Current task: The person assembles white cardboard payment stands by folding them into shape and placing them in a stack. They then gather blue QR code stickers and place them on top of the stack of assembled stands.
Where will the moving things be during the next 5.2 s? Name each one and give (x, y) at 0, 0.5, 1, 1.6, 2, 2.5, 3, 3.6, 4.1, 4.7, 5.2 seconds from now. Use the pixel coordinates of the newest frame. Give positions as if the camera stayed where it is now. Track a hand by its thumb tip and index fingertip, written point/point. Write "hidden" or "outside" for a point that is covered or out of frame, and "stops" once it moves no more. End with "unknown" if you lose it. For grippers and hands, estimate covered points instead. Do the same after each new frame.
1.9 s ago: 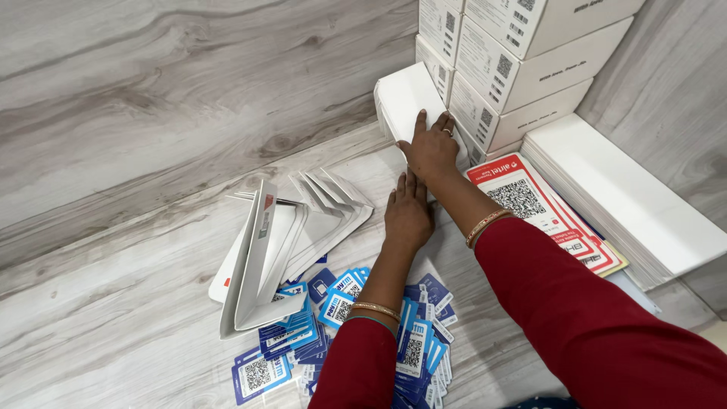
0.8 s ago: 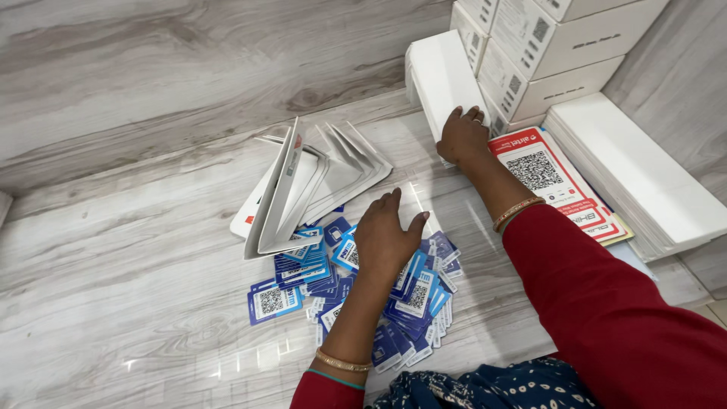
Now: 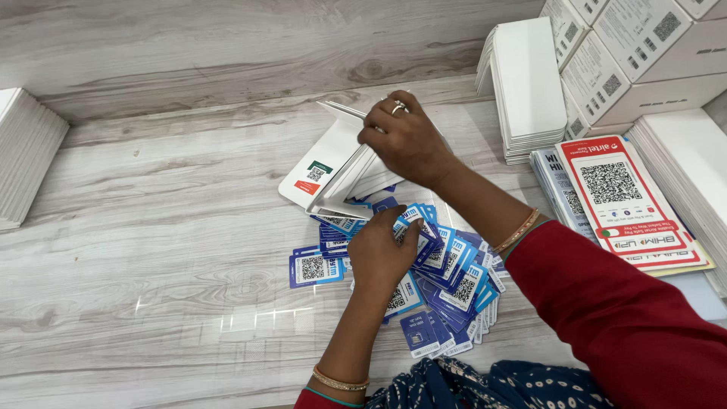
white folded payment stand: (346, 170) (418, 133) (442, 141) (522, 24) (531, 28) (521, 56) (526, 72) (526, 72) (526, 72) hidden hidden
white folded payment stand: (360, 152) (360, 152) (360, 152) (360, 152) (360, 152) (360, 152) (360, 152) (380, 157) (442, 139) (528, 5) (530, 20)
left hand: (419, 221)/(404, 210) (453, 222)/(426, 193) (456, 171)/(449, 162) (541, 120)/(494, 83) (529, 102)/(494, 84) (524, 116)/(488, 108) (486, 162)/(472, 138) (330, 182)/(337, 167) (394, 148)/(407, 138) (515, 132)/(487, 98) (521, 149)/(501, 99)
right hand: (365, 137)/(367, 142) (454, 133)/(458, 138) (460, 219)/(491, 123) (490, 91)/(553, 27) (489, 86)/(554, 40) (484, 106)/(542, 71) (490, 125)/(539, 94) (447, 113)/(461, 106) (454, 216)/(458, 109) (486, 80)/(565, 17) (486, 74)/(560, 30)

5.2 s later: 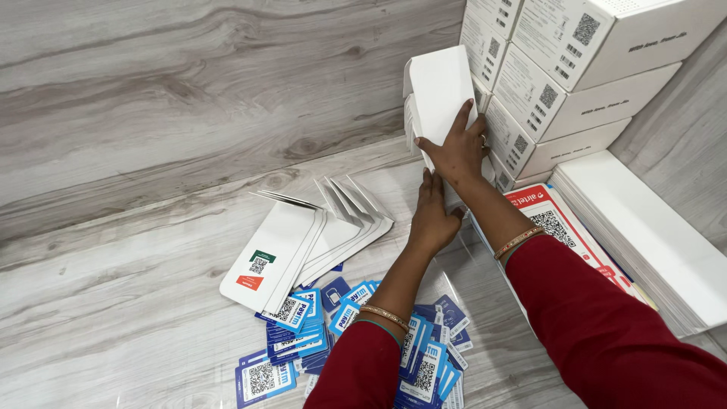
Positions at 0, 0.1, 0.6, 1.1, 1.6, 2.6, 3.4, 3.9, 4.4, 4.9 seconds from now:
white folded payment stand: (444, 100) (442, 104) (440, 127) (447, 138) (447, 138) (447, 138) (447, 138) (447, 138) hidden hidden
white folded payment stand: (270, 252) (270, 252) (270, 252) (270, 252) (270, 252) (275, 252) (279, 248) (366, 224) (441, 111) (445, 97)
left hand: (462, 212)/(435, 168) (466, 216)/(436, 172) (457, 233)/(442, 189) (456, 242)/(445, 197) (457, 263)/(448, 216) (283, 279)/(234, 263) (240, 266)/(243, 258) (340, 248)/(343, 238) (433, 204)/(420, 176) (437, 173)/(424, 148)
right hand: (418, 144)/(475, 101) (418, 147)/(473, 104) (422, 163)/(448, 124) (425, 160)/(433, 126) (429, 173)/(438, 140) (344, 241)/(334, 216) (319, 253)/(330, 207) (349, 234)/(356, 191) (393, 142)/(453, 85) (416, 122)/(463, 73)

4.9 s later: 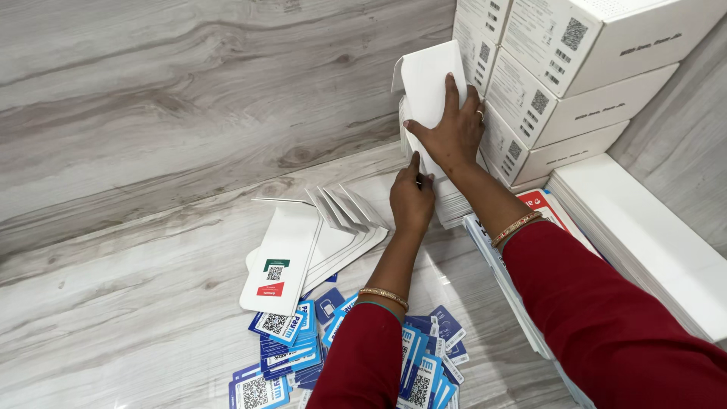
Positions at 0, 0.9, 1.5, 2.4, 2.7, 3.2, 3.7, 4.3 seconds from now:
white folded payment stand: (435, 100) (443, 132) (444, 142) (444, 142) (444, 142) (444, 142) (444, 142) hidden
white folded payment stand: (282, 257) (282, 257) (282, 257) (273, 257) (251, 253) (279, 192) (378, 144) (439, 117)
left hand: (430, 177)/(416, 152) (442, 198)/(435, 191) (423, 216)/(414, 200) (290, 277)/(247, 265) (244, 265)/(229, 260) (307, 248)/(302, 226) (403, 212)/(373, 176) (435, 177)/(409, 141)
right hand: (407, 126)/(454, 75) (419, 152)/(403, 121) (415, 162)/(407, 131) (332, 236)/(323, 213) (297, 272)/(298, 244) (319, 279)/(308, 207) (415, 171)/(417, 142) (458, 152)/(475, 107)

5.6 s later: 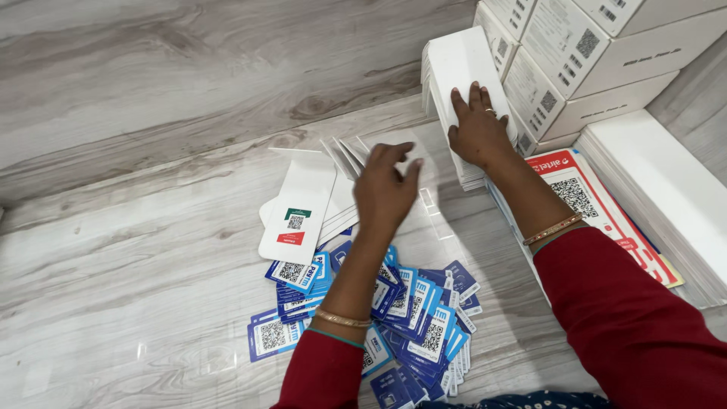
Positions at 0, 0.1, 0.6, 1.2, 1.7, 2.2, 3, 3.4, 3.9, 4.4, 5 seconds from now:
white folded payment stand: (299, 208) (299, 208) (306, 200) (258, 206) (353, 132) (457, 56) (465, 68) (468, 89) stops
left hand: (419, 166)/(410, 150) (364, 178)/(353, 163) (335, 239)/(292, 208) (249, 216)/(250, 212) (351, 194)/(343, 169) (450, 164)/(423, 113) (482, 181)/(456, 130) (470, 194)/(456, 142) (367, 182)/(362, 166) (327, 229)/(281, 199) (319, 223)/(290, 213)
right hand: (453, 132)/(458, 92) (449, 136)/(458, 95) (371, 185)/(371, 148) (325, 227)/(325, 198) (349, 171)/(375, 119) (421, 96)/(487, 31) (434, 100)/(482, 58) (436, 106)/(477, 73) (443, 112)/(472, 81) (435, 136)/(469, 95) (334, 210)/(331, 191)

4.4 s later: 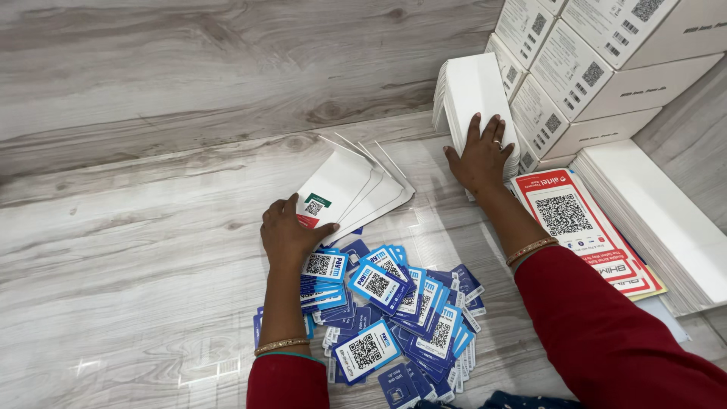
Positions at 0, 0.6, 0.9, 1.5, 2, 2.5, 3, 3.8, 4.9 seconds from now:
white folded payment stand: (329, 191) (329, 192) (319, 183) (302, 151) (438, 104) (493, 63) (490, 81) (483, 105) (483, 105)
white folded payment stand: hidden hidden (340, 192) (340, 192) (340, 192) (340, 192) (340, 192) (340, 192) (330, 170)
left hand: (338, 229)/(294, 197) (333, 222)/(303, 211) (311, 202)/(306, 216) (271, 179)/(274, 183) (420, 190)/(413, 165) (472, 159)/(457, 118) (490, 191)/(464, 138) (458, 193)/(446, 166) (316, 204)/(302, 192)
right hand: (446, 150)/(480, 115) (351, 209)/(348, 192) (358, 211)/(357, 193) (344, 192)/(352, 170) (403, 149)/(433, 105) (455, 104)/(521, 63) (457, 118)/(517, 79) (454, 130)/(496, 103) (360, 194)/(367, 182)

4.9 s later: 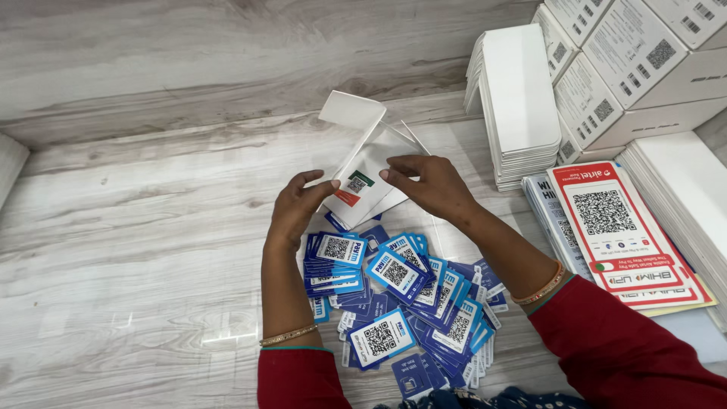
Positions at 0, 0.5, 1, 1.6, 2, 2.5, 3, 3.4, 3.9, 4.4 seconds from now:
white folded payment stand: (353, 150) (449, 112) (551, 39) (519, 69) (526, 84) (526, 84) (526, 84) (526, 84) (526, 84) hidden
pair of white folded payment stands: (369, 182) (369, 182) (369, 182) (369, 182) (369, 182) (385, 174) (395, 174) (397, 136) (467, 55) (539, 24)
left hand: (338, 185)/(323, 172) (430, 177)/(430, 149) (523, 148)/(509, 96) (522, 188)/(502, 128) (506, 177)/(506, 143) (390, 201)/(349, 157) (393, 213)/(387, 154) (376, 144)/(378, 136) (440, 87)/(438, 80) (507, 76)/(499, 55)
right hand: (384, 177)/(392, 164) (435, 123)/(468, 69) (502, 55)/(573, 1) (484, 86)/(536, 42) (487, 92)/(525, 65) (443, 198)/(439, 151) (432, 162)/(435, 149) (436, 123)/(440, 109) (450, 117)/(537, 39) (496, 93)/(576, 18)

